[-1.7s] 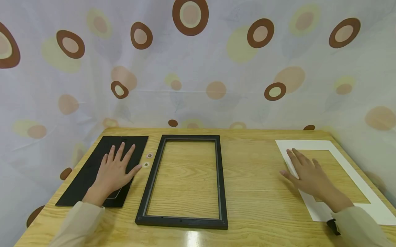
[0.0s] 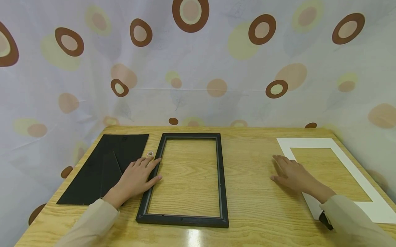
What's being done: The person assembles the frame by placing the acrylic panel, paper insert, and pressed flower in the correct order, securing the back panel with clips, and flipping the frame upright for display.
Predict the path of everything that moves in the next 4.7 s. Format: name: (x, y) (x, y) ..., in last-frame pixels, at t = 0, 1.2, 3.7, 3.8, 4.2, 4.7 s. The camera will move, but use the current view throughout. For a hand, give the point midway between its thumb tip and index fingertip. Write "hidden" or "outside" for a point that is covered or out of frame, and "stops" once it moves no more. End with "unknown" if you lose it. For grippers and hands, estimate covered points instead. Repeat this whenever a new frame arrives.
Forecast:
right hand: (274, 165) (275, 162) (277, 159) (278, 159) (280, 158) (281, 155)

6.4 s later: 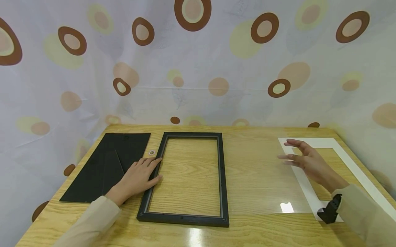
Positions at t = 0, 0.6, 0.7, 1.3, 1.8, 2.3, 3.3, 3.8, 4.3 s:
clear acrylic panel: (263, 167) (265, 161) (263, 160) (245, 162) (224, 167) (204, 172) (188, 172) stops
right hand: (287, 147) (292, 142) (291, 142) (270, 143) (250, 148) (233, 153) (221, 155) (220, 154) (218, 154)

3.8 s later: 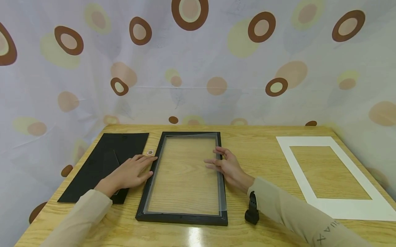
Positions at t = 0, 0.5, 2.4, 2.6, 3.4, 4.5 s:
right hand: (219, 153) (217, 153) (216, 154) (216, 154) (219, 154) (252, 151)

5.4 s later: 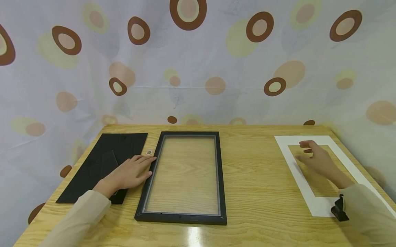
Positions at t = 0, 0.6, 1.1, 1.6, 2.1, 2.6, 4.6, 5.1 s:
white paper mat insert: (327, 171) (327, 171) (327, 171) (326, 170) (326, 170) (326, 169) (318, 159) (298, 156)
right hand: (298, 148) (327, 150) (344, 155) (346, 160) (347, 161) (347, 160) (342, 149) (316, 147)

